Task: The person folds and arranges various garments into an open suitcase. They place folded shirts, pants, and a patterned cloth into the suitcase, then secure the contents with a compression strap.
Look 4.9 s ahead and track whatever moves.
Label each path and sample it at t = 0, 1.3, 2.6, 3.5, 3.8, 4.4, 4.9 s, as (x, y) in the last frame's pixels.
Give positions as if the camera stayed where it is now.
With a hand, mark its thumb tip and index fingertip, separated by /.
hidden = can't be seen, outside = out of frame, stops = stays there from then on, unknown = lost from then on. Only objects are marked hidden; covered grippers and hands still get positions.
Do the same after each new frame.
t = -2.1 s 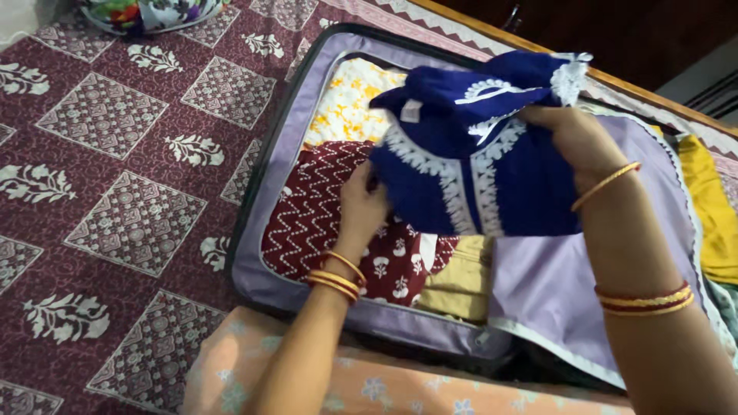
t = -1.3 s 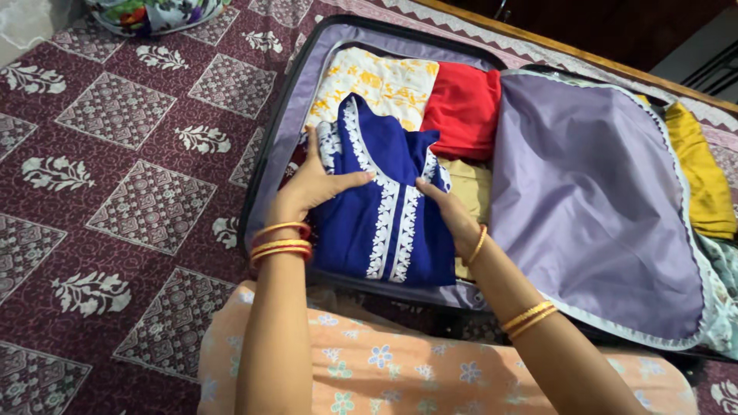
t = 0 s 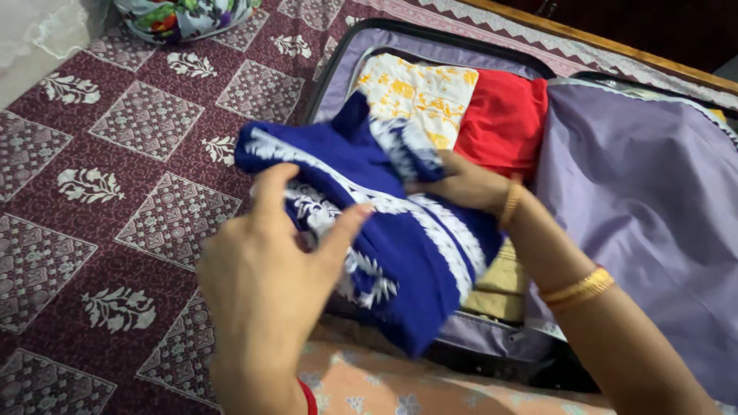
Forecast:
blue top with white embroidery: (375, 219) (379, 237) (398, 270) stops
white garment with yellow floral print: (415, 98) (407, 100) (451, 55) (304, 146) (318, 134) (310, 134) (300, 158)
folded light blue jeans: hidden hidden hidden (408, 101) (405, 101) (413, 96) (468, 35)
left hand: (369, 213)/(299, 164) (418, 203)/(397, 168) (368, 163)/(370, 150) (288, 215)/(318, 204) (287, 222)/(316, 216) (292, 219)/(320, 212) (299, 202)/(326, 194)
right hand: (410, 193)/(406, 177) (428, 116)/(429, 113) outside (440, 103)/(436, 102) (411, 128)/(430, 116) (412, 103)/(419, 117) (500, 1)/(495, 8)

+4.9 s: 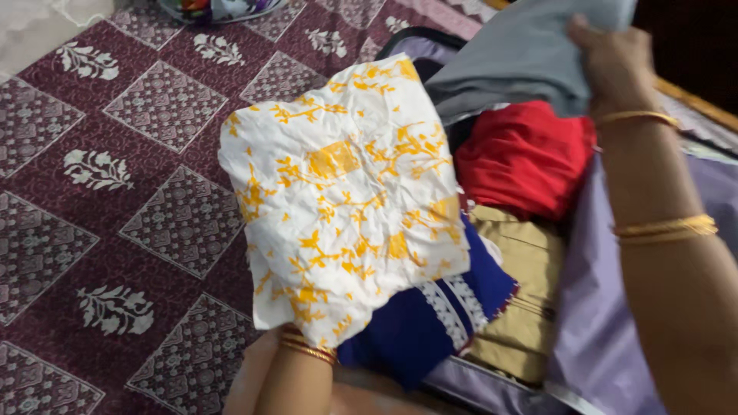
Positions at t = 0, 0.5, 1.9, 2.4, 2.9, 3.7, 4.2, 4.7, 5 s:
blue top with white embroidery: (424, 317) (424, 317) (424, 317) (424, 317) (424, 317) (417, 218) (476, 250) (268, 226) (412, 233)
white garment with yellow floral print: (346, 196) (309, 192) (395, 202) (417, 255) (392, 254) (349, 242) (378, 241) (386, 253) (668, 210)
folded light blue jeans: (530, 58) outside outside stops
left hand: (325, 221)/(353, 213) (328, 217)/(355, 207) (301, 189)/(324, 182) (373, 192)/(358, 155) (441, 234)/(418, 186) (390, 207)/(393, 174) (390, 201)/(396, 175) (408, 205)/(400, 173) (523, 266)/(512, 205)
right hand: (574, 25)/(564, 31) outside (511, 247)/(492, 206) (488, 272)/(484, 260) (541, 291)/(508, 286) (350, 333)/(403, 259) (403, 287)/(426, 247) (444, 242)/(443, 219) (725, 263)/(705, 213)

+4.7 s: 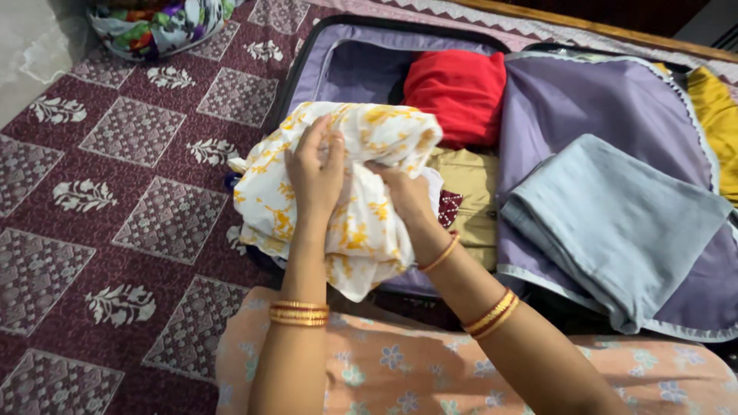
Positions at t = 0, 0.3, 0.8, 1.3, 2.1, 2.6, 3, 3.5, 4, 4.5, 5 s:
blue top with white embroidery: (234, 184) (360, 164) (534, 137) (539, 140) stops
white garment with yellow floral print: (340, 190) (533, 85) (647, 165) (596, 187) stops
maroon garment with white zigzag pattern: (444, 205) (444, 205) (444, 205) (374, 192) (336, 173) (362, 182) (380, 134) (366, 82) (378, 91) (371, 107) (373, 104)
left hand: (340, 136)/(328, 113) (414, 138)/(393, 94) (421, 193)/(395, 156) (369, 172)/(334, 148) (304, 149)/(316, 149) (341, 153)/(313, 155) (432, 128)/(383, 86) (397, 126)/(390, 107) (356, 71)/(342, 47) (357, 77)/(339, 77) (347, 70)/(345, 44)
right hand: (374, 157)/(375, 145) (566, 104)/(553, 76) (655, 213)/(634, 187) (469, 200)/(453, 199) (385, 151)/(368, 149) (408, 164)/(371, 170) (440, 146)/(416, 133) (387, 129)/(373, 124) (425, 103)/(428, 99) (378, 101)/(392, 74) (377, 90)/(402, 67)

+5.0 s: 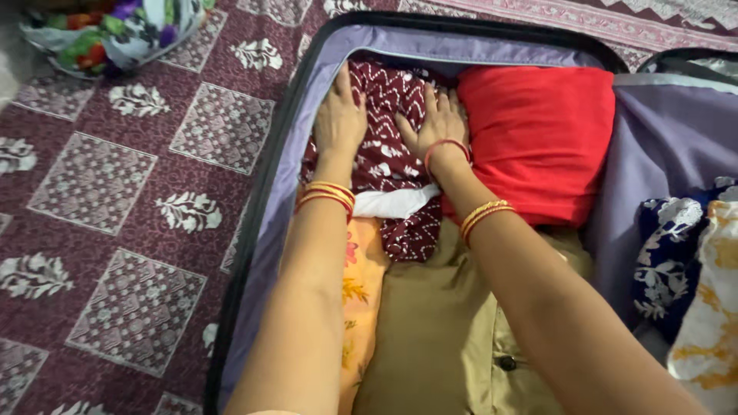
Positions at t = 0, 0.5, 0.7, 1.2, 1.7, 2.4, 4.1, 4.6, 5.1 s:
white garment with yellow floral print: (713, 311) (713, 311) (713, 311) (713, 311) (713, 311) outside (416, 197) (393, 275) (398, 273)
maroon garment with white zigzag pattern: (390, 144) (393, 150) (396, 153) (400, 156) (378, 141) stops
left hand: (354, 97)/(349, 62) (376, 134)/(356, 102) (379, 134)/(358, 104) (377, 178)/(357, 148) (539, 283)/(528, 257) (674, 286)/(620, 263) (240, 256)/(270, 229) (265, 242)/(272, 219) (406, 350)/(341, 260)
right hand: (397, 120)/(431, 84) (400, 156)/(429, 108) (398, 153)/(428, 107) (417, 199)/(439, 155) outside outside (452, 295)/(449, 255) (362, 368)/(341, 325) (329, 271)/(320, 232)

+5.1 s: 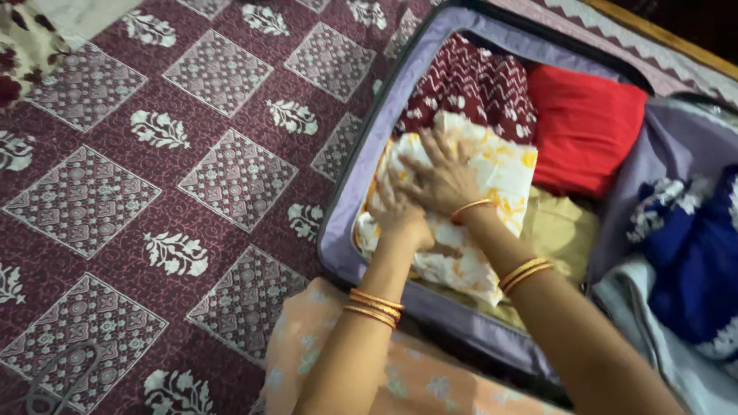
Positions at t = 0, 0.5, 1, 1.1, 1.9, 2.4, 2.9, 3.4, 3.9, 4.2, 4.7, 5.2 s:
blue top with white embroidery: (692, 259) (692, 259) (692, 259) (692, 259) outside outside (636, 153) (476, 186) (465, 195) stops
white garment with yellow floral print: (452, 207) (456, 211) (449, 214) (447, 210) (372, 234) stops
left hand: (454, 255)/(415, 182) (450, 251)/(420, 178) (455, 256)/(424, 174) (454, 255)/(424, 173) (452, 256)/(422, 167) (472, 256)/(477, 183) (495, 211)/(496, 187) (396, 134)/(389, 123) (461, 204)/(436, 153) (461, 206)/(433, 154) (470, 199)/(433, 152) (469, 198)/(431, 151)
right hand: (409, 184)/(408, 155) (417, 186)/(419, 154) (437, 192)/(454, 156) (439, 199)/(460, 163) (701, 359)/outside outside (719, 133)/outside (437, 267)/(435, 235) (445, 178)/(456, 143) (440, 182)/(455, 144) (553, 164)/(551, 131) (547, 144)/(551, 134)

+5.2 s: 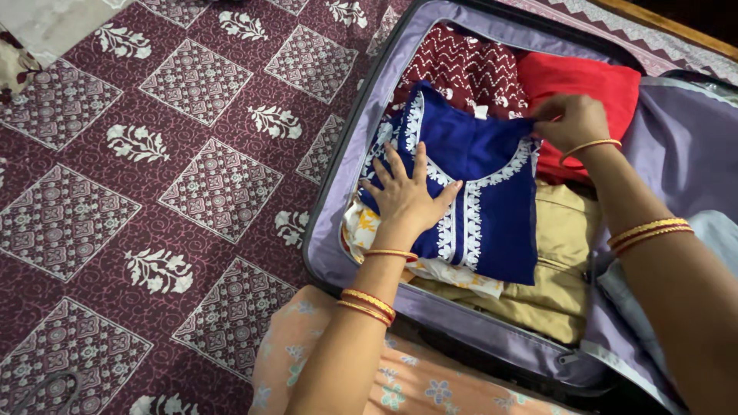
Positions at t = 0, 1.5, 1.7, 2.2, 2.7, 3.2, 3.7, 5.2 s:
folded light blue jeans: (709, 259) (709, 259) (709, 259) (709, 259) (709, 259) outside outside (731, 313)
left hand: (459, 186)/(418, 140) (461, 189)/(418, 145) (462, 187)/(418, 142) (466, 194)/(422, 139) (456, 192)/(412, 138) (593, 271)/(595, 243) (628, 229)/(601, 231) (467, 165)/(460, 151)
right hand: (536, 126)/(539, 116) (406, 145)/(405, 110) (409, 126)/(413, 100) (462, 153)/(482, 125) (605, 297)/(625, 260) (607, 286)/(674, 263) (696, 266)/(704, 262) outside

